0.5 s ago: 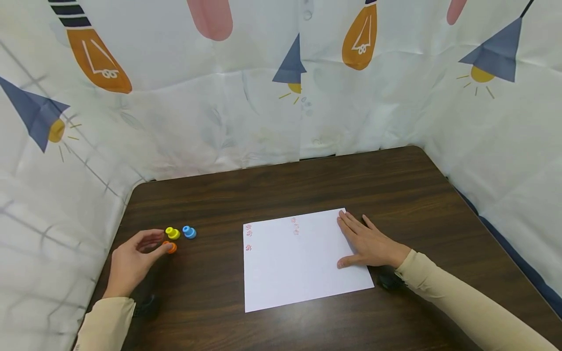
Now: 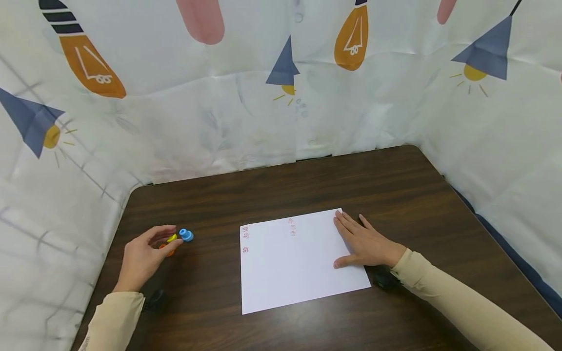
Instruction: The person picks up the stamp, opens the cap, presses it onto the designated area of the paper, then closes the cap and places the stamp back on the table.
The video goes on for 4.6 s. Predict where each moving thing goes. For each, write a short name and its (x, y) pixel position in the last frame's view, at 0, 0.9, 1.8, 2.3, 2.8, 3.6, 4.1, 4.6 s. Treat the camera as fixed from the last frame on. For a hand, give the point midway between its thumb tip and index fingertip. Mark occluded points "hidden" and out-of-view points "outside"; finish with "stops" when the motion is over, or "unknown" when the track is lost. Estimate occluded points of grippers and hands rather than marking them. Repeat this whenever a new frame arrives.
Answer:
blue stamp: (185, 234) (185, 234) (195, 237) (196, 237) (198, 238) (199, 240) (199, 239) (204, 235)
blue stamp cap: (189, 238) (189, 238) (198, 240) (200, 240) (202, 241) (203, 244) (203, 242) (209, 238)
left hand: (166, 237) (173, 230) (185, 234) (188, 237) (191, 239) (191, 241) (191, 239) (195, 237)

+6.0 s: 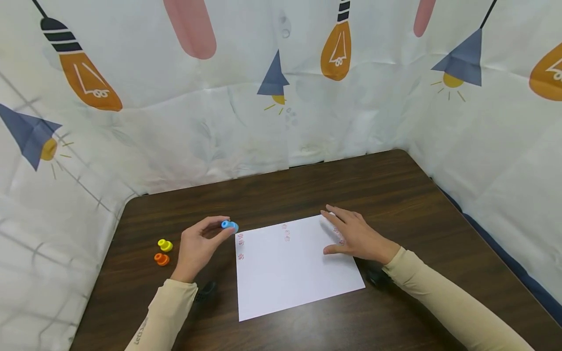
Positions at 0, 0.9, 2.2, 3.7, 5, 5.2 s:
blue stamp: (228, 225) (244, 217) (255, 211) (271, 217) stops
blue stamp cap: (234, 228) (252, 218) (264, 212) (279, 219) stops
left hand: (220, 226) (236, 217) (248, 209) (264, 217) stops
right hand: (315, 235) (316, 207) (281, 201) (272, 223) stops

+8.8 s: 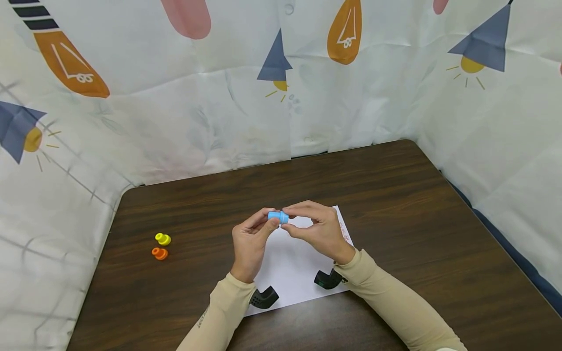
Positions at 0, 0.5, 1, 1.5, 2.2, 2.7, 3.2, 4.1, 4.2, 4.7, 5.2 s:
blue stamp: (277, 216) (276, 217) (275, 216) (272, 215) (273, 217) (276, 221) (280, 225) (287, 235) (288, 236) (290, 242) (291, 243)
blue stamp cap: (284, 217) (285, 218) (285, 217) (288, 215) (302, 207) (315, 199) (324, 195) stops
left hand: (268, 216) (268, 217) (267, 216) (262, 215) (264, 217) (268, 222) (272, 226) (281, 237) (282, 239) (284, 245) (286, 246)
right hand: (275, 222) (275, 222) (275, 221) (277, 219) (292, 211) (306, 202) (314, 197) (319, 195) stops

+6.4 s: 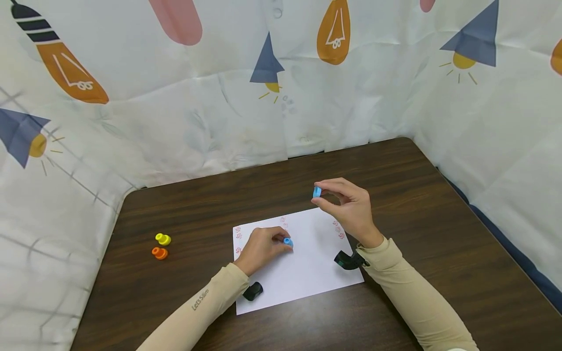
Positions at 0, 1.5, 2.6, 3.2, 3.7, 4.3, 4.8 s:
blue stamp: (288, 243) (287, 243) (287, 244) (287, 244) (288, 244) (289, 239) (287, 231)

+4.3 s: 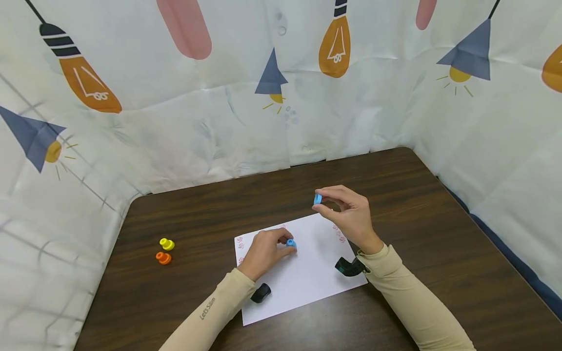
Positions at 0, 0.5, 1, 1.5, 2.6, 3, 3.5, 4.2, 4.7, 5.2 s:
blue stamp: (291, 244) (289, 236) (281, 228) (272, 223) (257, 219) stops
blue stamp cap: (318, 199) (316, 200) (313, 201) (306, 202) (275, 211) (272, 216) (271, 219) stops
left hand: (287, 248) (284, 241) (275, 231) (266, 225) (249, 221) stops
right hand: (309, 202) (307, 203) (305, 205) (298, 205) (266, 214) (262, 220) (260, 224) stops

